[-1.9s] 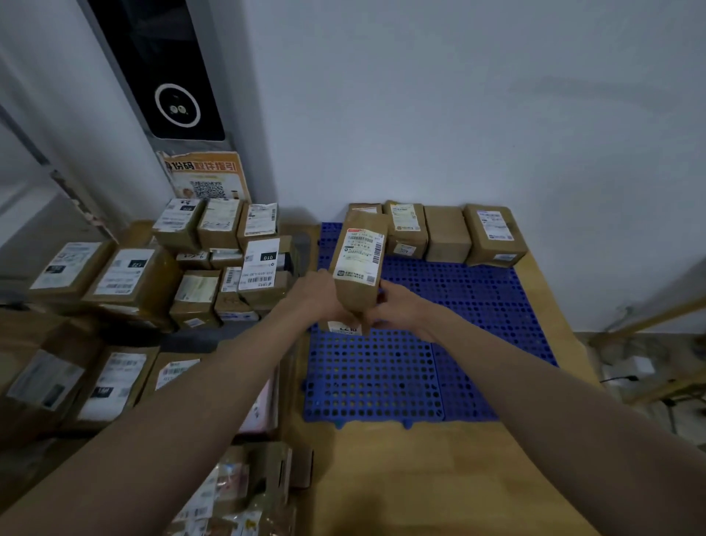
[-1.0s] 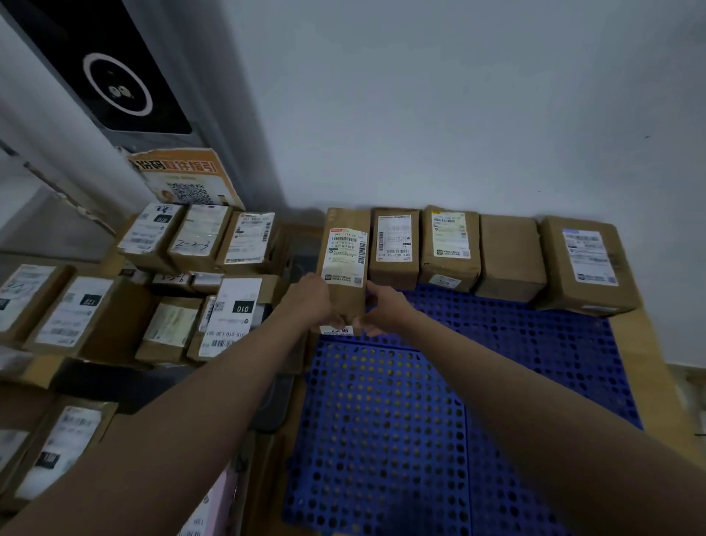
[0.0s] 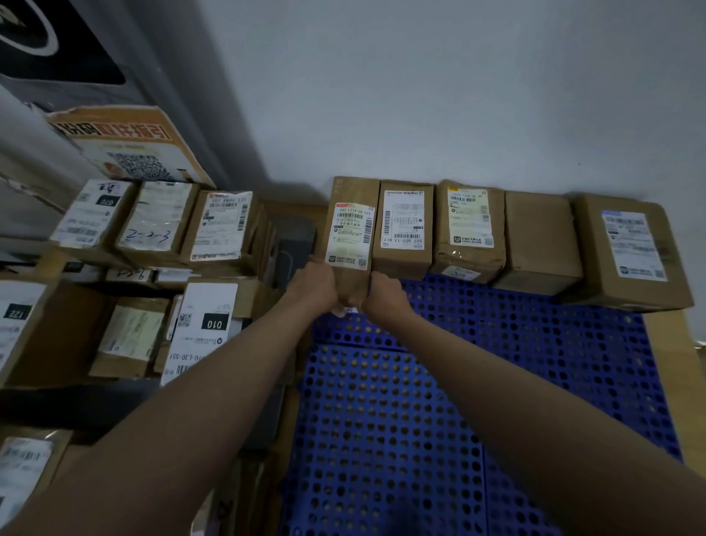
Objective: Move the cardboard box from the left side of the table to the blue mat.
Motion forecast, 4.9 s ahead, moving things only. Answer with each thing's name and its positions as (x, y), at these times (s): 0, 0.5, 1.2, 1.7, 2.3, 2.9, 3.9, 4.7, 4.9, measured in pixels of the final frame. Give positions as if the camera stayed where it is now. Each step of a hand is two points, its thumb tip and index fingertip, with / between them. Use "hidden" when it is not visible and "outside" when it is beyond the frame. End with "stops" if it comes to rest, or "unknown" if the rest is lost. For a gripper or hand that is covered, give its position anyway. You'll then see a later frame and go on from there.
small box with pink patch and 15H label: (210, 517) (210, 517) (210, 517) (210, 517) (210, 517) (182, 521) outside (649, 449) (655, 421)
left hand: (345, 317)/(311, 260) (324, 350)/(323, 297) (299, 533)/(306, 460) outside outside outside outside (654, 526)/(617, 438) (656, 489)/(627, 418)
right hand: (365, 297)/(366, 294) (396, 340)/(404, 329) (392, 507)/(400, 448) outside outside outside outside outside outside

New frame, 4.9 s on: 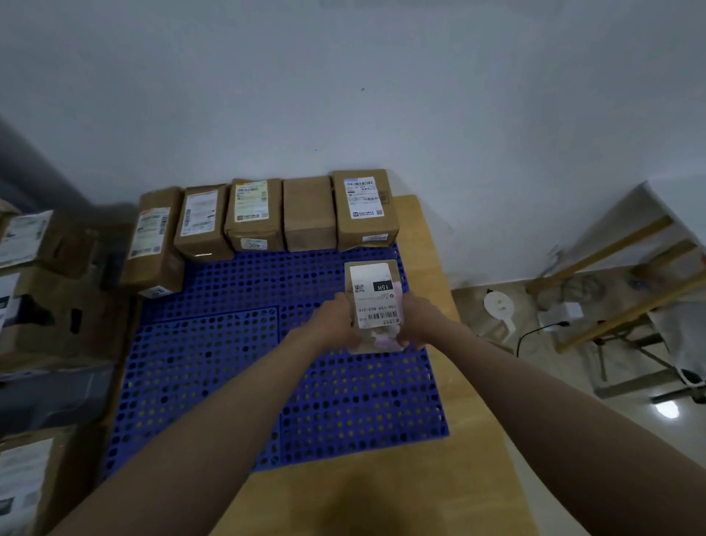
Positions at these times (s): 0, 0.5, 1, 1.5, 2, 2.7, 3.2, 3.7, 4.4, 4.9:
small box with pink patch and 15H label: (374, 305) (385, 278) (383, 276) stops
left hand: (356, 342)/(345, 305) (376, 313)/(363, 283) (376, 308)/(361, 280) (336, 325)/(327, 302) (134, 446)/(133, 409) outside outside outside outside outside
right hand: (401, 344)/(398, 313) (414, 305)/(414, 278) (414, 303)/(412, 280) (399, 302)/(390, 273) (233, 405)/(220, 368) outside outside outside outside outside

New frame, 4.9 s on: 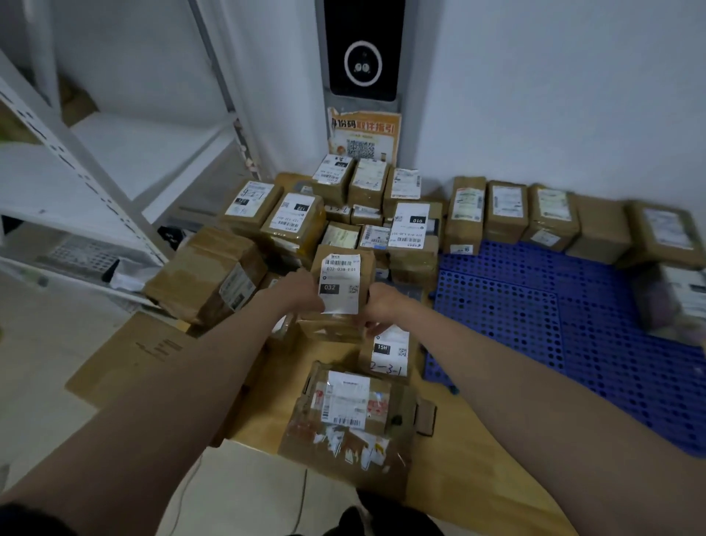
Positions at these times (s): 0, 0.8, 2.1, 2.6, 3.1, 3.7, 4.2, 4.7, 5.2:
cardboard box with 032 label: (336, 292) (503, 330) (630, 286) (613, 273) stops
left hand: (320, 309)/(311, 287) (476, 365)/(474, 326) (638, 313)/(603, 272) (622, 299)/(596, 263) (622, 297)/(596, 266) (633, 305)/(614, 268) (582, 322)/(562, 288) (491, 323)/(472, 300) (324, 316)/(315, 296)
right hand: (356, 325)/(352, 313) (526, 379)/(512, 359) (661, 316)/(652, 303) (634, 297)/(640, 286) (647, 295)/(646, 287) (682, 299)/(676, 283) (657, 308)/(642, 294) (565, 306)/(553, 293) (394, 319)/(401, 316)

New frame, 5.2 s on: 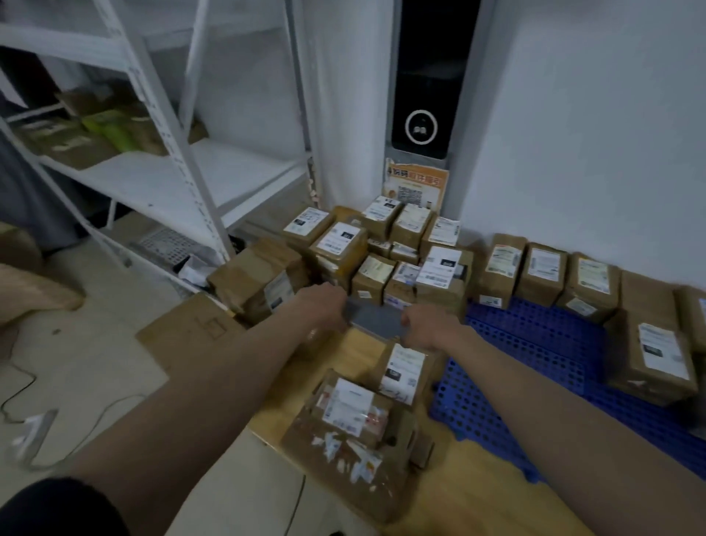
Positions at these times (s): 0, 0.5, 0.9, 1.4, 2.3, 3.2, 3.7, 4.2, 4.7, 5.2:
brown box with wide tape bands: (259, 279) (259, 279) (259, 279) (266, 271) (366, 294) (568, 423) (590, 389) (589, 351) (586, 337) (578, 335)
left hand: (344, 323)/(341, 306) (269, 314)/(258, 308) (219, 282)/(222, 266) (217, 294)/(225, 262) (305, 313)/(329, 279) (531, 464)/(530, 391) (567, 415)/(560, 347) (575, 379)/(557, 329) (586, 358)/(559, 317) (580, 356)/(552, 313)
right hand: (404, 339)/(411, 338) (324, 325)/(325, 322) (276, 308)/(286, 295) (231, 298)/(264, 284) (329, 339)/(354, 308) (574, 517)/(586, 472) (609, 459)/(636, 425) (622, 405)/(634, 372) (626, 379)/(632, 357) (622, 373)/(624, 356)

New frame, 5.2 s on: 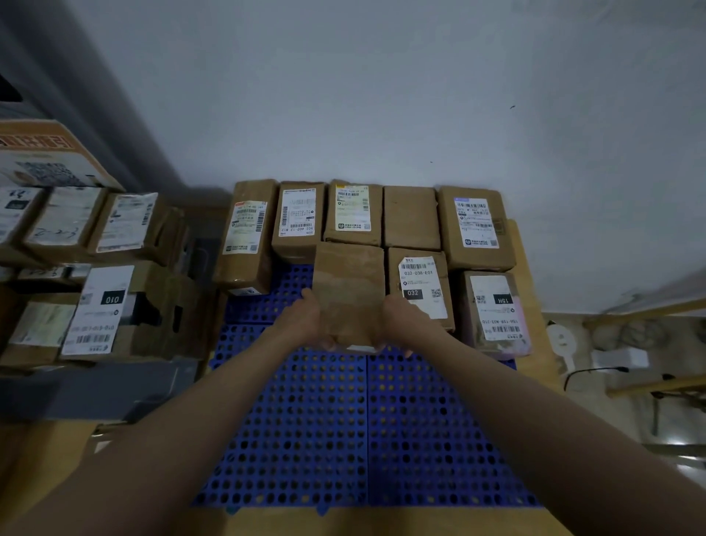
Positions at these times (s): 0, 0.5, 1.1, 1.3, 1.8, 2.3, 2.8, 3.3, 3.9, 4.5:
left hand: (336, 346)/(305, 292) (309, 374)/(301, 332) (251, 488)/(242, 453) outside outside outside outside outside outside outside
right hand: (380, 350)/(385, 318) (381, 366)/(393, 354) (341, 490)/(357, 450) outside/(330, 517) outside outside outside outside outside outside

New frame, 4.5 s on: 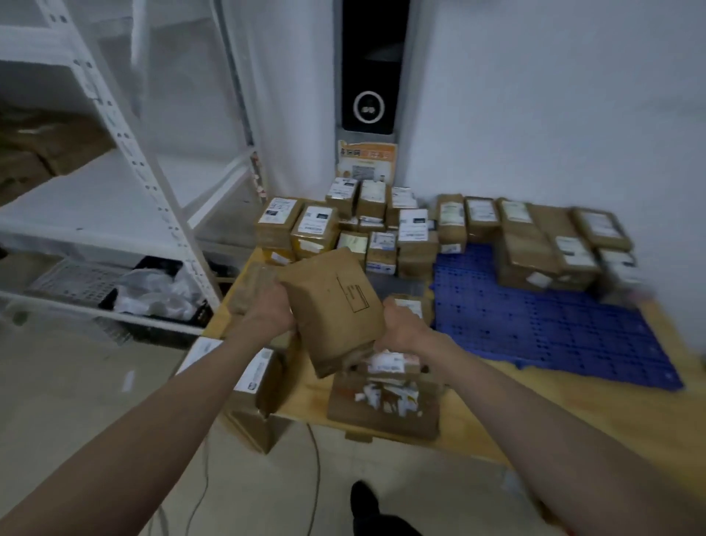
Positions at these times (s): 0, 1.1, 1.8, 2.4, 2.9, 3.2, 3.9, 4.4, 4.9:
large plain box with printed rectangle: (333, 309) (582, 333) (648, 329) (654, 324) (642, 317) (639, 315) stops
left hand: (296, 321)/(292, 306) (581, 366)/(549, 306) (641, 348)/(616, 303) (664, 348)/(628, 304) (656, 343)/(618, 302) (653, 341)/(616, 300) (645, 338)/(617, 293) (604, 336)/(583, 316) (514, 342)/(494, 328)
right hand: (374, 346)/(383, 303) (624, 379)/(638, 358) (686, 367)/(701, 351) (701, 356)/(700, 342) (691, 351)/(685, 334) (689, 351)/(681, 331) (705, 345)/(700, 330) (664, 322)/(667, 318) (566, 321)/(560, 318)

